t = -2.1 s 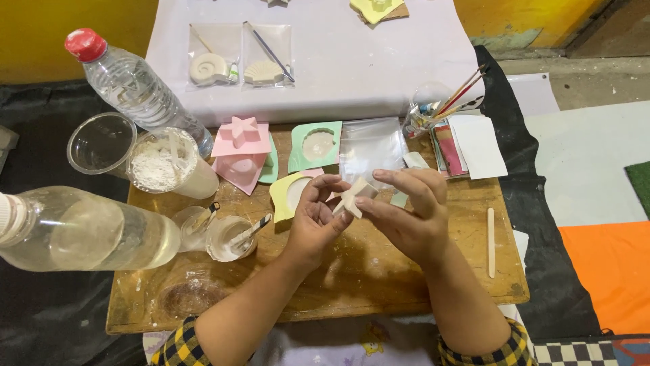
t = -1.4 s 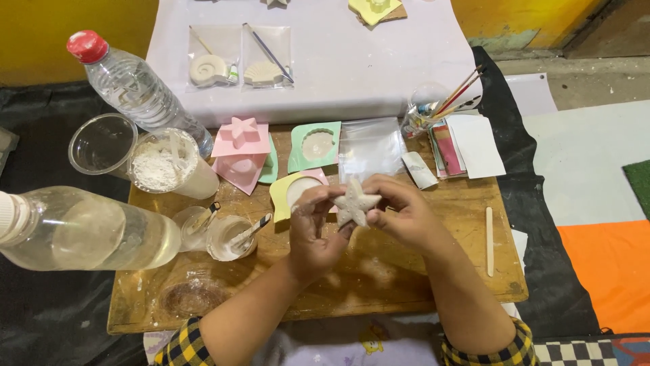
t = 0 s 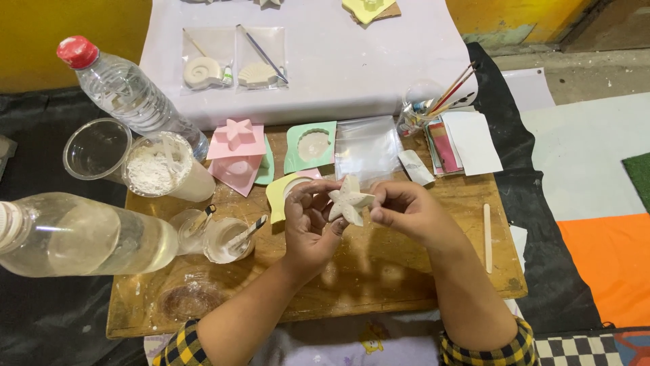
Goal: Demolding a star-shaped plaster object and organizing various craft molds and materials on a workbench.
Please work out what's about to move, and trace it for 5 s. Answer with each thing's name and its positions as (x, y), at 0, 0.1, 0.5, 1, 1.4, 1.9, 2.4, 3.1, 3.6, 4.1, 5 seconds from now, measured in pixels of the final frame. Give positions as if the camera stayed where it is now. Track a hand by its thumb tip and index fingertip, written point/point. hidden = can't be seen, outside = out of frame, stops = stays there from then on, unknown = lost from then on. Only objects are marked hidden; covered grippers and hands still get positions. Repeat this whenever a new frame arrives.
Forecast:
white plaster starfish: (349, 201) (353, 204) (351, 203) (355, 215) (344, 228) (366, 244) (364, 229) (372, 223) (371, 236) (369, 234) (362, 214)
left hand: (348, 219)/(318, 188) (350, 222)/(323, 190) (346, 220)/(322, 190) (357, 232)/(330, 207) (338, 237)/(313, 225) (360, 258)/(343, 239) (365, 244)/(342, 233) (351, 231)/(356, 209) (360, 229)/(356, 221) (360, 230)/(356, 220) (363, 231)/(349, 213)
right hand: (369, 215)/(375, 215) (361, 219)/(363, 215) (379, 193)/(382, 212) (414, 229)/(369, 203) (407, 198)/(389, 212) (377, 234)/(376, 218) (397, 230)/(366, 190) (376, 221)/(371, 211) (377, 236)/(380, 202) (375, 229)/(376, 200) (371, 210)/(378, 182)

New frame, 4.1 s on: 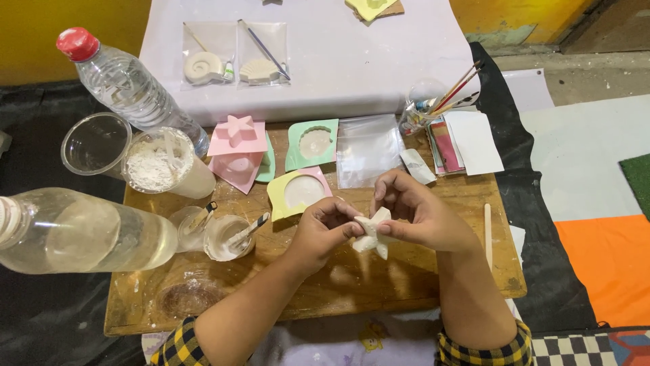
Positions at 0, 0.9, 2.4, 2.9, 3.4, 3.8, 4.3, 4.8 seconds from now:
white plaster starfish: (372, 232) (365, 212) (364, 192) (361, 205) (362, 206) (366, 204) (362, 199) (354, 193)
left hand: (363, 228)/(358, 217) (365, 229)/(351, 210) (357, 215)/(356, 191) (352, 212)/(345, 211) (349, 214)/(347, 195) (347, 209)/(348, 200) (350, 210)/(361, 191) (342, 203)/(348, 196)
right hand: (379, 227)/(380, 197) (375, 208)/(382, 179) (374, 199)/(384, 159) (371, 208)/(373, 173) (373, 207)/(375, 174) (383, 202)/(387, 168) (373, 200)/(377, 185) (404, 169)/(398, 191)

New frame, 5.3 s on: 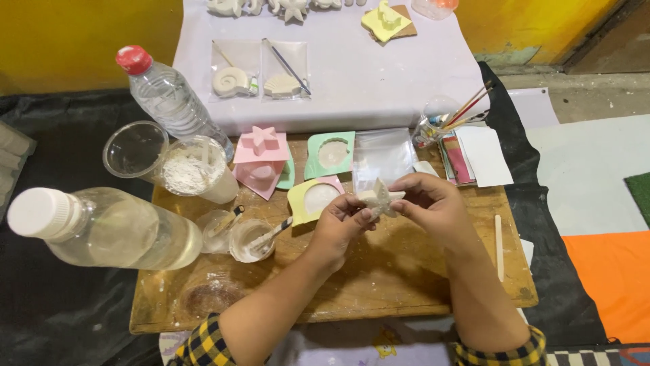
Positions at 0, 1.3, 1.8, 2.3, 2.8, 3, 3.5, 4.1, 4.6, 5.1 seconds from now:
white plaster starfish: (381, 198) (300, 14) (293, 13) (296, 17) stops
white paper card: (484, 156) (484, 156) (484, 156) (484, 156) (484, 156) (484, 156) (484, 156) (478, 151) (477, 152) (512, 130)
left hand: (368, 212)/(364, 206) (384, 239)/(385, 220) (382, 230)/(386, 216) (389, 237)/(396, 239) (402, 256)/(400, 248) (399, 260)/(396, 255) (393, 244)/(390, 234) (395, 252)/(390, 247) (393, 254)/(389, 249) (396, 282)/(406, 250)
right hand: (392, 206)/(393, 191) (308, 12)/(311, 8) (303, 14)/(305, 8) outside (405, 180)/(395, 167) (390, 191)/(385, 178) (414, 164)/(408, 157) (488, 173)/(510, 149) (496, 168)/(506, 161) (521, 150)/(524, 163)

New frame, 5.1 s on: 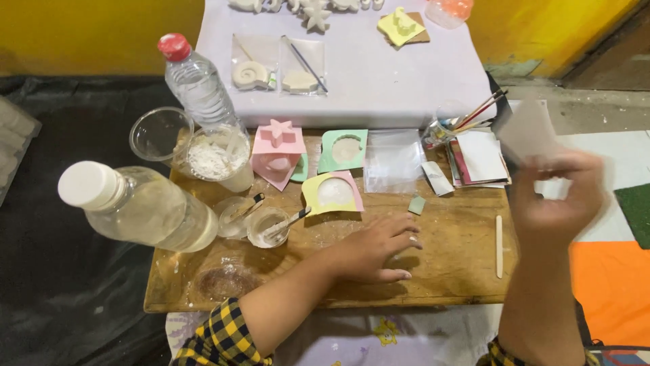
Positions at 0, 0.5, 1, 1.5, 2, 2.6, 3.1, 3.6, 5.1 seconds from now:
yellow and pink spiral shell mold: (333, 192) (333, 192) (324, 212) (333, 185) (365, 47) (348, 44) stops
green scallop shell mold: (343, 149) (343, 149) (343, 149) (343, 149) (343, 149) (343, 149) (343, 149) (343, 149) (323, 152)
white paper card: (530, 137) (328, 190) (329, 190) (347, 128) (365, 70) (344, 62) stops
white paper card: (482, 157) (482, 157) (482, 157) (482, 157) (482, 157) (482, 157) (482, 157) (477, 154) (338, 147)
left hand: (408, 278)/(418, 248) (415, 283)/(408, 258) (409, 281)/(397, 269) (406, 278)/(405, 252) (405, 270)/(399, 248) (398, 258)/(393, 243) (360, 189)/(340, 174) (339, 176)/(332, 172) (319, 174)/(336, 177)
right hand: (539, 156)/(542, 168) (346, 198)/(333, 183) (339, 211)/(330, 193) (354, 188)/(354, 187) (384, 51)/(384, 50) (372, 44)/(367, 45) (558, 112)/(551, 114) (478, 170)/(505, 160) (357, 167)/(338, 156)

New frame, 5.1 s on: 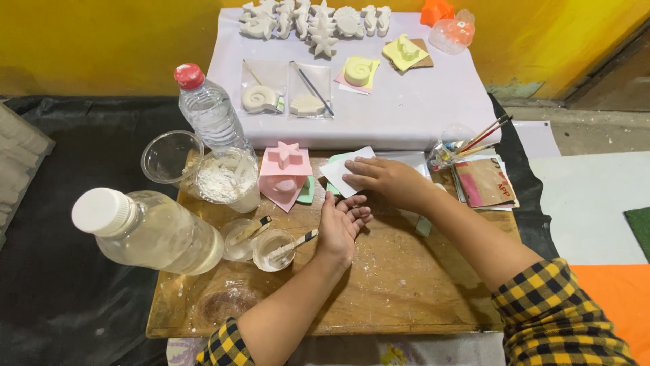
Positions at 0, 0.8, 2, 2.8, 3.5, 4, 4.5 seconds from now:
green scallop shell mold: (333, 175) (394, 102) stops
white paper card: (347, 170) (414, 114) hidden (422, 110) stops
yellow seahorse mold: (404, 52) (404, 52) (405, 45) (383, 194) (390, 217) (384, 213) (366, 200)
brown cardboard square: (421, 58) (421, 58) (426, 32) (375, 205) (544, 184) (499, 186) (506, 190)
left hand: (329, 196)/(345, 199) (344, 206)/(355, 199) (388, 224)/(392, 217) (353, 205)/(378, 193) (359, 202)/(384, 197) (350, 204)/(375, 191) (366, 221)/(344, 188)
right hand: (367, 190)/(348, 179) (418, 91)/(418, 93) (435, 40)/(428, 34) (400, 228)/(387, 214) (551, 197)/(580, 195) (509, 200)/(537, 197) (386, 191)/(386, 184)

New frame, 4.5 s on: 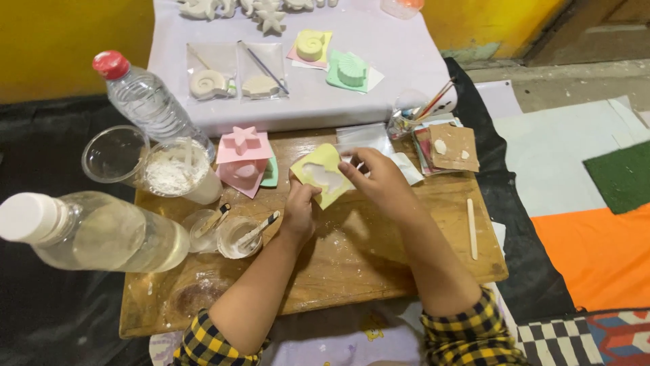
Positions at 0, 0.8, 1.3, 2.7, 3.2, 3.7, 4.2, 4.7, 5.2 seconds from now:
yellow seahorse mold: (324, 174) (332, 179) (332, 181) (347, 179) (342, 184) (344, 187) stops
left hand: (328, 195)/(305, 165) (304, 167)/(311, 166) (302, 164)/(310, 161) (322, 171)/(324, 184) (327, 175)/(330, 187) (328, 173)/(330, 187) (327, 173)/(326, 185) stops
right hand: (340, 161)/(342, 156) (344, 166)/(348, 168) (330, 180)/(335, 182) (355, 159)/(364, 166) (346, 164)/(349, 169) (350, 163)/(356, 170) (353, 165)/(359, 171) stops

